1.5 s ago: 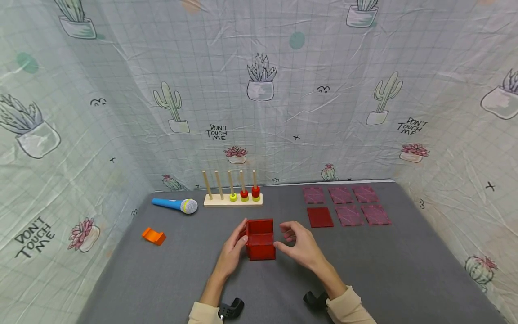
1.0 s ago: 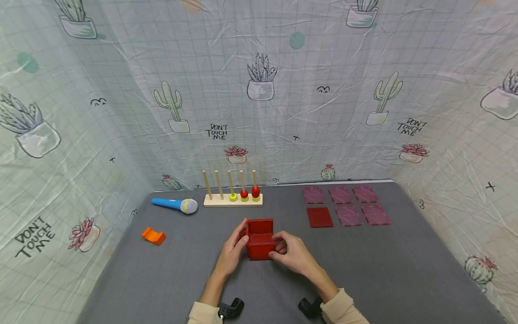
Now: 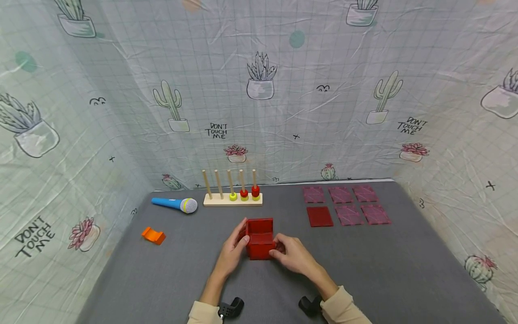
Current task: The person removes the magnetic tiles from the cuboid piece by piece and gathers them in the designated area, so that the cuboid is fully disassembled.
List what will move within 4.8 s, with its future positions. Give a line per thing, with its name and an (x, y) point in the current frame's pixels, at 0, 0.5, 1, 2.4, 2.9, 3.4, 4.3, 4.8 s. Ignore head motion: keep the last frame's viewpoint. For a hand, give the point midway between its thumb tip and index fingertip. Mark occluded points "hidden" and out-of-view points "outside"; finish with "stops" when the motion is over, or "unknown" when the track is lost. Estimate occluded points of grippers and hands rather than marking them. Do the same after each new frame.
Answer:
red square magnetic tile: (262, 251) (264, 256) (279, 248) (325, 241) stops
right hand: (269, 252) (271, 257) (286, 248) (334, 239) (337, 239) (336, 242) (328, 229) (311, 219)

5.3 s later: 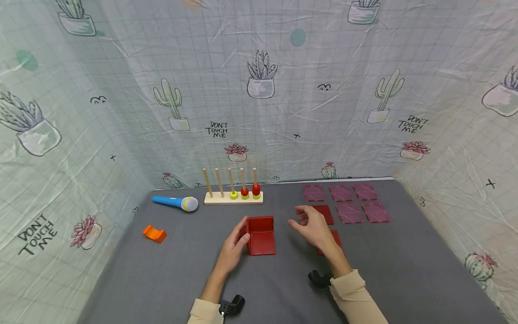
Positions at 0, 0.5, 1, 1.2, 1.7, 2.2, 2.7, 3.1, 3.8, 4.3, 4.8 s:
red square magnetic tile: (261, 223) (261, 223) (261, 224) (261, 224) (261, 223) (263, 221) (263, 221) (266, 217) (275, 211) (285, 212) (308, 213)
right hand: (291, 217) (276, 222) (271, 225) (269, 224) (268, 223) (270, 223) (270, 223) (272, 222) (280, 216) (292, 214) (314, 215)

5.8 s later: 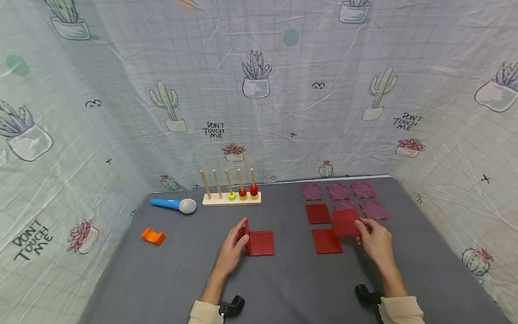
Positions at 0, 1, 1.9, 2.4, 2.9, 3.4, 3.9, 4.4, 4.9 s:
red square magnetic tile: (346, 222) (358, 236) stops
right hand: (357, 222) (368, 234) (366, 240) (364, 230) (345, 217) (315, 211) (288, 217) (273, 231) (269, 241)

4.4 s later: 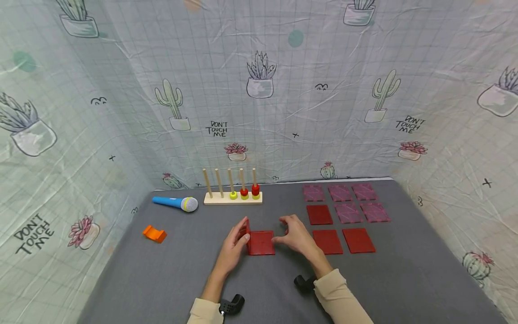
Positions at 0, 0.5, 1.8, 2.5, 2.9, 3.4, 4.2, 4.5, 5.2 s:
red square magnetic tile: (261, 242) (262, 242) (268, 238) (272, 230) (274, 229) (280, 227) (316, 215) (337, 215) (373, 222)
red square magnetic tile: (248, 235) (248, 235) (246, 235) (250, 232) (252, 232) (253, 233) (253, 233) (253, 233) (262, 238)
left hand: (245, 227) (246, 227) (237, 231) (240, 232) (242, 233) (242, 234) (242, 233) (243, 233) (251, 238)
right hand: (274, 231) (270, 241) (273, 238) (278, 230) (280, 232) (287, 229) (325, 217) (347, 217) (384, 227)

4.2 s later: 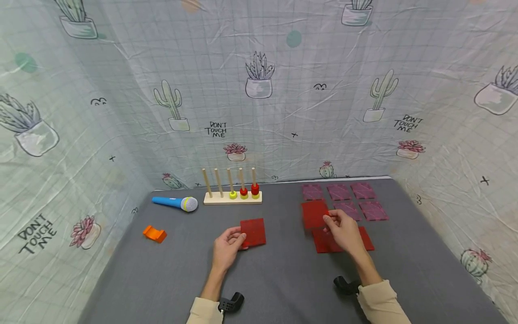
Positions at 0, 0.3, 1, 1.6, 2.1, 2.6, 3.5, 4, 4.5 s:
red square magnetic tile: (316, 214) (336, 214) (372, 221) (385, 229) (389, 234) (388, 236) (386, 237) stops
red square magnetic tile: (253, 232) (253, 232) (262, 237) (288, 259) (308, 273) (326, 282) (338, 280) stops
left hand: (242, 233) (243, 233) (251, 237) (277, 258) (298, 272) (316, 281) (326, 280) (325, 281) (313, 264)
right hand: (324, 216) (346, 216) (383, 225) (399, 232) (403, 236) (399, 238) (397, 240) (398, 237) (385, 214)

